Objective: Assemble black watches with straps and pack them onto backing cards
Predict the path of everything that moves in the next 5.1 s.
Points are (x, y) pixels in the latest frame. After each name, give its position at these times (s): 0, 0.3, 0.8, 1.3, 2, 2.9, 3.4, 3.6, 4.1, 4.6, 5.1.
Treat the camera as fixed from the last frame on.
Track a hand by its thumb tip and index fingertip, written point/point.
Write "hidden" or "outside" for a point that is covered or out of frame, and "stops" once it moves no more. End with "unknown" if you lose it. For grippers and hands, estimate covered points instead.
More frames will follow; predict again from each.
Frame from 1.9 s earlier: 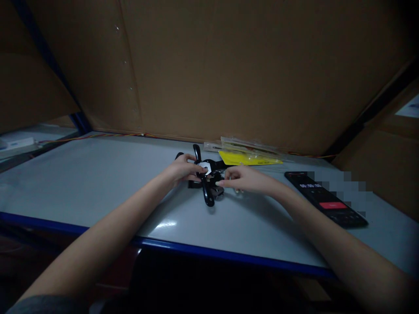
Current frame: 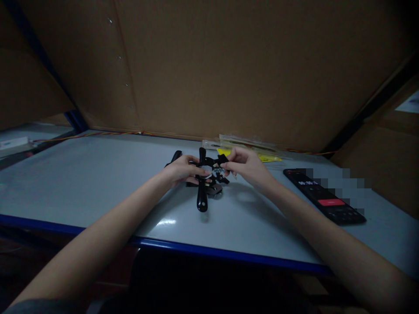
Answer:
black two-handled spokeshave: (202, 179) (203, 180) (209, 180) (211, 180) (207, 177) (207, 180) (205, 178) (203, 175) (201, 174) (200, 176) (202, 178)
small black cap plate: (223, 160) (220, 166) (212, 170) (214, 173) (210, 169) (211, 172) (208, 169) (206, 166) (204, 166) (204, 168) (206, 171)
gray metal blade: (217, 189) (217, 189) (217, 189) (217, 189) (217, 189) (217, 189) (217, 189) (218, 187) (215, 174) (213, 175) hidden
left hand: (212, 175)/(204, 162) (209, 175)/(208, 166) (206, 171)/(210, 165) (208, 174)/(210, 162) (212, 177)/(211, 166) (213, 180)/(213, 169) (208, 177)/(207, 165) (207, 174)/(203, 161) (205, 172)/(201, 161) (204, 175)/(200, 161) (206, 177)/(205, 166)
right hand: (221, 165)/(231, 164) (219, 170)/(227, 167) (210, 175)/(218, 172) (212, 172)/(215, 167) (213, 179)/(209, 165) (216, 179)/(209, 168) (220, 175)/(217, 170) (222, 191)/(217, 183) (219, 179)/(219, 182) (217, 180)/(214, 172) (217, 196)/(217, 190)

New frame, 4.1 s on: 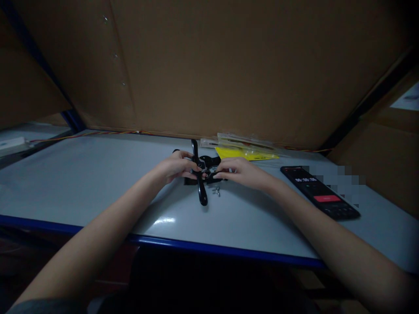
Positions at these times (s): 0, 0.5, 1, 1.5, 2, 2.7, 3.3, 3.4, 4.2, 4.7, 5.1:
black two-handled spokeshave: (198, 173) (198, 174) (199, 176) (203, 179) (206, 182) stops
small silver screw: (217, 190) (217, 190) (213, 187) (210, 169) (209, 172) hidden hidden hidden hidden hidden hidden
left hand: (202, 171)/(198, 159) (201, 173)/(198, 160) (203, 175)/(203, 164) (208, 178)/(208, 166) (210, 179)/(211, 169) (209, 182)/(210, 172) (211, 181)/(208, 167) (211, 180)/(209, 169) (211, 179)/(208, 170) (210, 180)/(209, 167) (212, 183)/(209, 168)
right hand: (217, 177)/(216, 180) (215, 178)/(212, 171) (215, 194)/(214, 188) (214, 170)/(213, 170) (212, 169)/(212, 171) (210, 175)/(208, 179) (209, 173)/(204, 172) (209, 171)/(204, 170) (209, 170)/(204, 172) (208, 173)/(210, 170) (206, 172)/(205, 170)

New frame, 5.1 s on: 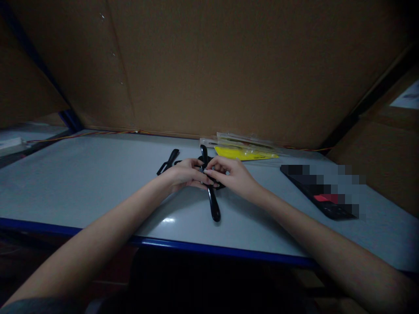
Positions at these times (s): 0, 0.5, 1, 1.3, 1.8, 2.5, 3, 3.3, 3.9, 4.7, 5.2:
right hand: (207, 173)/(206, 171) (211, 173)/(212, 170) (211, 175)/(213, 175) (209, 173)/(214, 171) (211, 170)/(211, 173) (209, 174)/(211, 174) (212, 174)/(213, 175) (211, 174)/(213, 168) (210, 175)/(211, 170) (210, 173)/(213, 169) (209, 176)/(211, 174)

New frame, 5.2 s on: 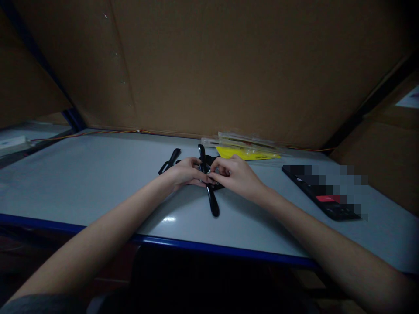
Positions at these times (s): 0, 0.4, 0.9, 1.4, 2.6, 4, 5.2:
left hand: (212, 183)/(208, 166) (212, 183)/(209, 167) (212, 181)/(207, 165) (213, 182)/(208, 166) (212, 183)/(208, 167) (213, 184)/(209, 167) (213, 173)/(207, 162)
right hand: (211, 175)/(213, 174) (212, 171)/(208, 170) (214, 172)/(215, 172) (212, 172)/(213, 169) (211, 173)/(212, 169) (211, 173)/(214, 169) (217, 164)/(217, 164)

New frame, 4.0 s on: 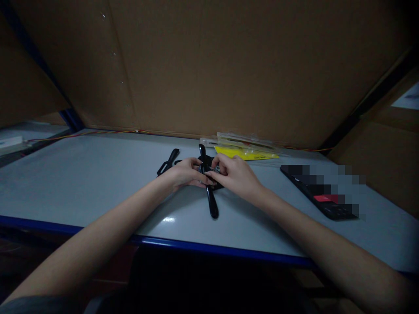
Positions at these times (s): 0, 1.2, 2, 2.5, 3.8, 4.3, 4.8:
black two-handled spokeshave: (208, 181) (205, 176) (206, 179) (206, 178) (211, 164) (210, 164) (210, 171)
clear plastic blister shell: (244, 139) (244, 139) (244, 139) (244, 137) (218, 174) (213, 165) (218, 151)
left hand: (212, 184)/(208, 168) (212, 173)/(206, 163) (214, 179)/(208, 166) (211, 172)/(206, 164) (208, 156)/(212, 155) (206, 153)/(205, 150) (190, 136)/(213, 158)
right hand: (210, 173)/(214, 170) (216, 164)/(216, 165) (210, 173)/(212, 171) (241, 132)/(241, 133) (204, 164)/(212, 152) (211, 165)/(215, 151) (234, 149)/(219, 137)

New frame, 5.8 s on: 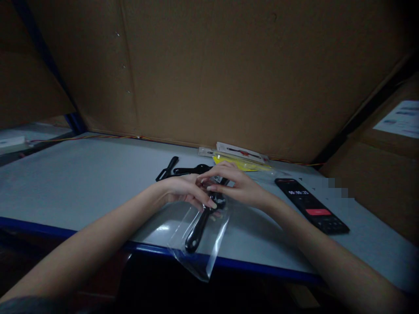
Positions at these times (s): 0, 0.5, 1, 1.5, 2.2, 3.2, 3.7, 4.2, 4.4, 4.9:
black two-handled spokeshave: (209, 208) (214, 153) (217, 175) (211, 167) (196, 173) (202, 182) (204, 184) (188, 157) (177, 155) (175, 154)
clear plastic blister shell: (206, 220) (217, 136) (218, 177) (212, 163) (198, 179) (202, 189) (204, 193) (191, 159) (176, 151) (175, 150)
printed backing card: (242, 152) (242, 152) (242, 152) (242, 152) (242, 153) (260, 136) (264, 143) (247, 169) (255, 195) (251, 203)
left hand: (217, 208)/(223, 199) (217, 173)/(215, 146) (208, 167)/(218, 146) (222, 164)/(221, 164) (208, 169)/(208, 165) (215, 183)/(219, 172) (213, 191)/(222, 176) (193, 155)/(189, 144) (181, 150)/(173, 141) (179, 149)/(170, 140)
right hand: (210, 190)/(199, 182) (253, 139)/(244, 138) (221, 172)/(209, 166) (210, 167)/(208, 155) (249, 161)/(241, 150) (258, 146)/(245, 126) (268, 150)/(251, 131) (250, 191)/(244, 152) (250, 211)/(241, 173) (245, 218)/(238, 181)

